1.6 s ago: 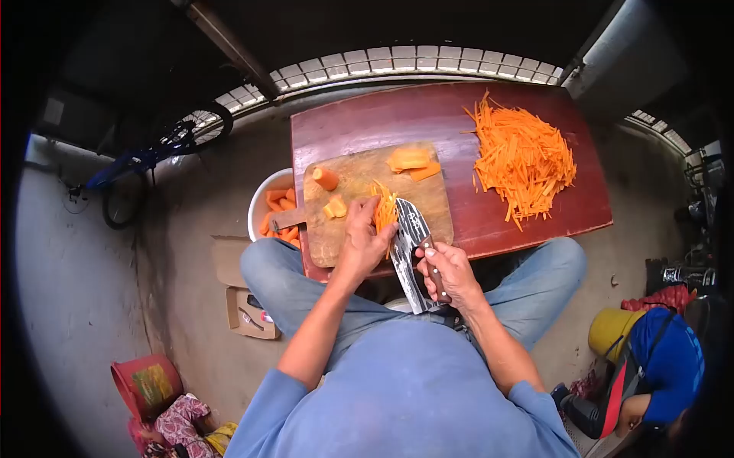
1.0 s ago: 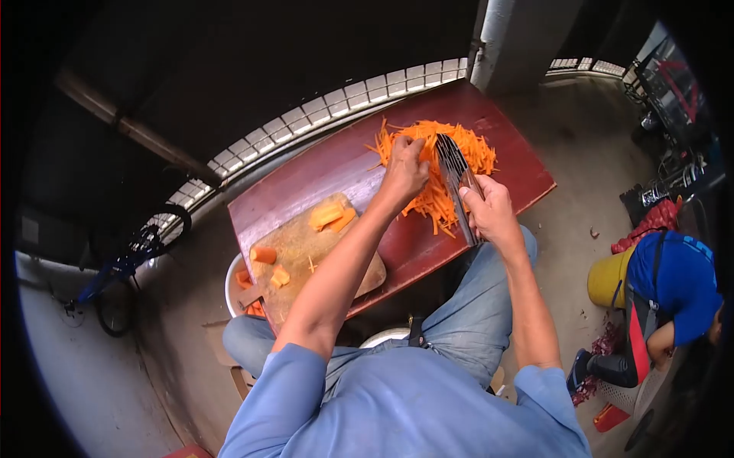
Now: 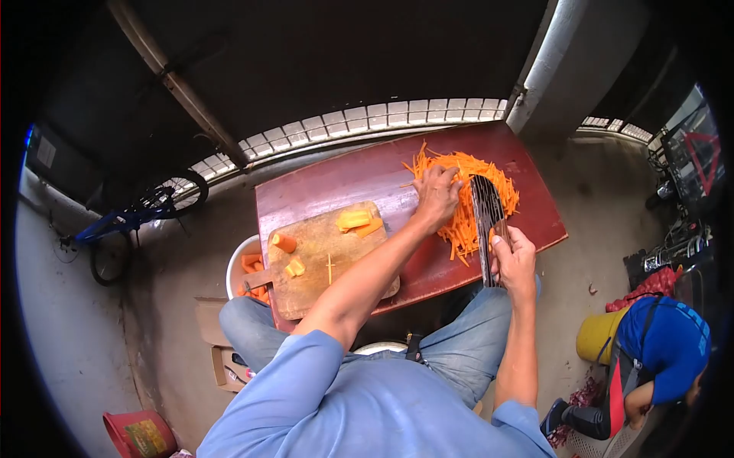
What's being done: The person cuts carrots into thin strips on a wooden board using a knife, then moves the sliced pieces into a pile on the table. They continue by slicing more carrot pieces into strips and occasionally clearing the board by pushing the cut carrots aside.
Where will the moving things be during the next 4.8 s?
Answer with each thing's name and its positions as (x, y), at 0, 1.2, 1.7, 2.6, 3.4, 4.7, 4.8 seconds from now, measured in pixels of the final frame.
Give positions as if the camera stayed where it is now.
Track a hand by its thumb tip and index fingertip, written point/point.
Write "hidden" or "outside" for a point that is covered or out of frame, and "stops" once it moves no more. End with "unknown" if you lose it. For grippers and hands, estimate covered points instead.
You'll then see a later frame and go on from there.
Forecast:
cleaver with patterned blade and wooden handle: (490, 226) (400, 293) (376, 287) (457, 259) (468, 263) (448, 269) (445, 272)
stack of carrot slices: (354, 219) (354, 219) (354, 219) (354, 219) (354, 219) (342, 233) (345, 246)
left hand: (461, 185)/(456, 168) (334, 262)/(333, 250) (324, 275)/(323, 261) (430, 212)/(436, 204) (442, 208)/(438, 198) (331, 231)/(332, 229) (332, 244)/(333, 243)
right hand: (494, 236)/(490, 232) (414, 299)/(408, 298) (387, 288)/(384, 291) (468, 269)/(460, 265) (481, 272)/(472, 269) (465, 281)/(455, 275) (461, 283)/(451, 277)

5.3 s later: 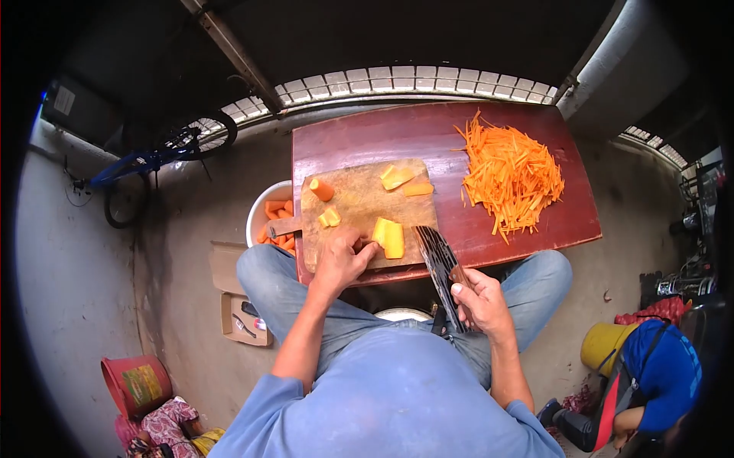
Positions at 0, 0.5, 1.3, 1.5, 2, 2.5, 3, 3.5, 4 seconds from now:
cleaver with patterned blade and wooden handle: (443, 271) (424, 267) (423, 268) (412, 253) (418, 252) (401, 252) (401, 258) (388, 239) (393, 248)
left hand: (372, 247)/(365, 241) (386, 257)/(380, 239) (385, 256)/(387, 218) (382, 254)/(374, 219) (378, 253)/(371, 226) stops
right hand: (452, 285)/(446, 278) (428, 283)/(426, 276) (431, 285)/(426, 277) (417, 270)/(417, 270) (425, 276)/(423, 267) (410, 280)/(415, 260) (406, 290)/(415, 263) (395, 261)/(401, 251) (399, 277)/(406, 251)

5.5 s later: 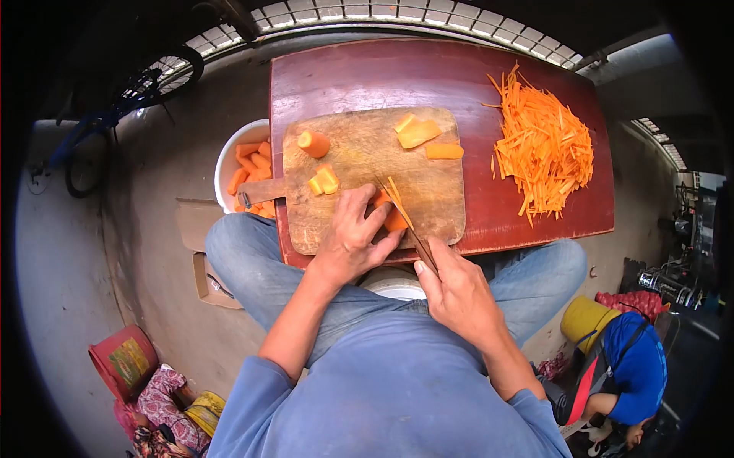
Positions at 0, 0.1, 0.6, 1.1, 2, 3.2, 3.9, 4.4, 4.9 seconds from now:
cleaver with patterned blade and wooden handle: (411, 230) (404, 220) (402, 216) (400, 216) (403, 219) (405, 229) (404, 226) (403, 231) (409, 234)
right hand: (418, 265)/(423, 243) (413, 257)/(418, 237) (412, 255)/(416, 233) (410, 252)/(415, 234) (413, 253)/(417, 234) (413, 265)/(417, 247) (412, 263)/(418, 243) (413, 261)/(419, 247) (420, 273)/(423, 255)

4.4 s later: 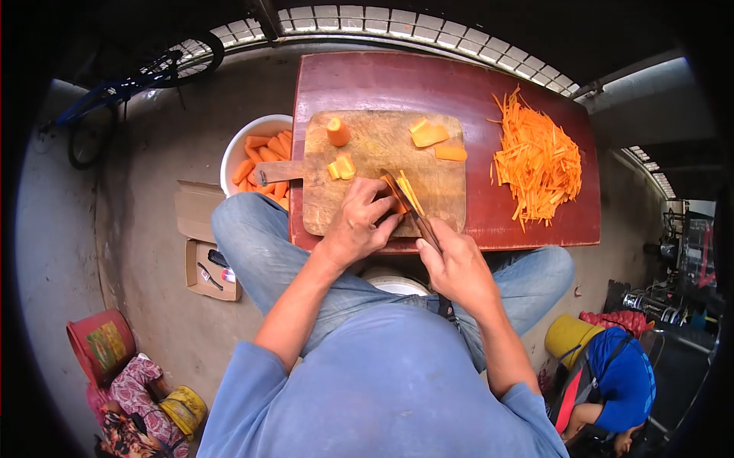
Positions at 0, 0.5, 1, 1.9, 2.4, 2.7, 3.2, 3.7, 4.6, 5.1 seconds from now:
cleaver with patterned blade and wooden handle: (414, 215) (420, 217) (411, 206) (407, 210) (402, 208) (409, 214) (410, 216) (409, 215) (425, 211) (451, 235)
stack of carrot slices: (397, 199) (395, 197) (395, 196) (397, 197) (400, 196) (400, 198) (401, 199) (400, 199) (402, 202) (416, 207)
left hand: (394, 221)/(395, 203) (395, 220)/(393, 201) (394, 218)/(395, 202) (389, 214)/(393, 204) (388, 215)/(393, 205) (389, 213)/(392, 206) (389, 214)/(393, 206) (389, 212)/(393, 204) (385, 206)/(386, 203) (414, 215)/(418, 191)
right hand: (422, 243)/(427, 231) (429, 252)/(431, 238) (419, 237)/(425, 224) (414, 240)/(422, 227) (411, 238)/(417, 225) (416, 246)/(421, 235) (419, 247)/(422, 237) (417, 247)/(422, 237) (428, 247)/(433, 234) (450, 262)/(447, 237)

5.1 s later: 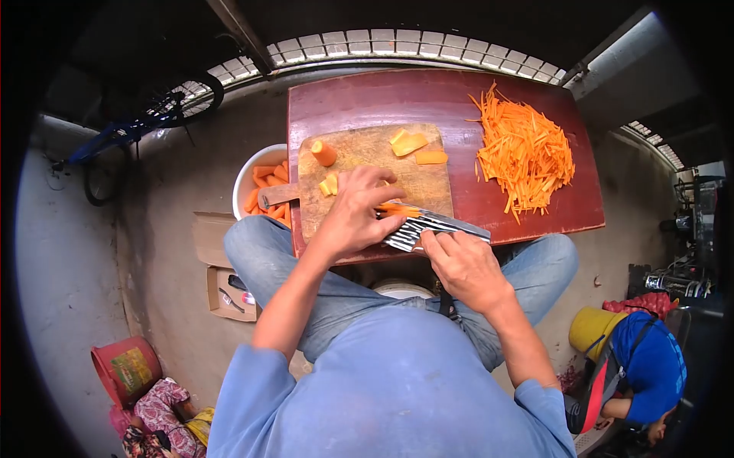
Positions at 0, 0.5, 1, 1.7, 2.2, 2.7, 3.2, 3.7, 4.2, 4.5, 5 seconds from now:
cleaver with patterned blade and wooden handle: (434, 232) (420, 249) (447, 218) (451, 235) (570, 194) (564, 197) (563, 204) (567, 198) (562, 196) (525, 206) (481, 211)
stack of carrot slices: (397, 211) (390, 205) (389, 205) (419, 188) (538, 150) hidden hidden hidden hidden hidden hidden
left hand: (397, 218)/(397, 196) (380, 193)/(387, 182) (382, 226)/(370, 197) (415, 201)/(411, 177) (529, 151)/(529, 138) (539, 154)/(538, 123) (543, 160)/(544, 129) (539, 175)/(543, 142) (528, 174)/(531, 147) (423, 162)/(423, 135) (407, 153)/(409, 134)
right hand: (436, 258)/(429, 235) (445, 280)/(440, 260) (462, 212)/(454, 212) (464, 231)/(455, 231) (574, 199)/(570, 195) (568, 204)/(563, 195) (568, 212)/(564, 203) (570, 205)/(567, 195) (570, 206)/(566, 198) (532, 219)/(530, 205) (486, 214)/(481, 204)

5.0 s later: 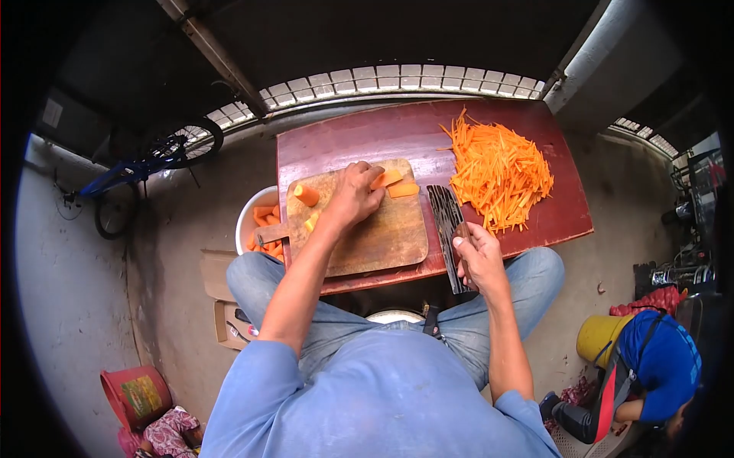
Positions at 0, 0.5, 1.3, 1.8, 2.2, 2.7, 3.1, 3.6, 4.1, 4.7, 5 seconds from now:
cleaver with patterned blade and wooden handle: (451, 235) (443, 231) (406, 252) (417, 275) (403, 251) (432, 289) (412, 277) (420, 257) (416, 264) (416, 259) (434, 241)
narrow orange carrot slice: (404, 190) (404, 188) (359, 225) (358, 229) (352, 235) (350, 236) (348, 234) (346, 243) (356, 241) stops
flat yellow-orange carrot slice: (388, 179) (406, 181) (370, 228) (372, 230) (364, 227) (366, 231) (364, 231) (361, 231) (365, 233) (373, 217) (372, 225)
small yellow-orange carrot offcut: hidden hidden (376, 246) (376, 246) (376, 246) (376, 246) (372, 242) (379, 223) (374, 227) hidden hidden
left hand: (381, 189)/(381, 170) (396, 197)/(399, 189) (357, 235)/(354, 224) (361, 249)/(354, 236) (358, 255)/(350, 228) (358, 245)/(361, 212) (355, 248)/(357, 215) (364, 253)/(353, 223) (362, 241)/(360, 229) (366, 223)/(368, 210) (359, 228)/(368, 215)
right hand: (455, 237)/(452, 228) (446, 236)/(444, 226) (412, 266)/(411, 254) (424, 288)/(423, 279) (409, 268)/(408, 258) (450, 289)/(442, 285) (429, 270)/(419, 271) (436, 251)/(428, 249) (433, 256)/(424, 257) (430, 254)/(423, 254) (441, 244)/(433, 237)

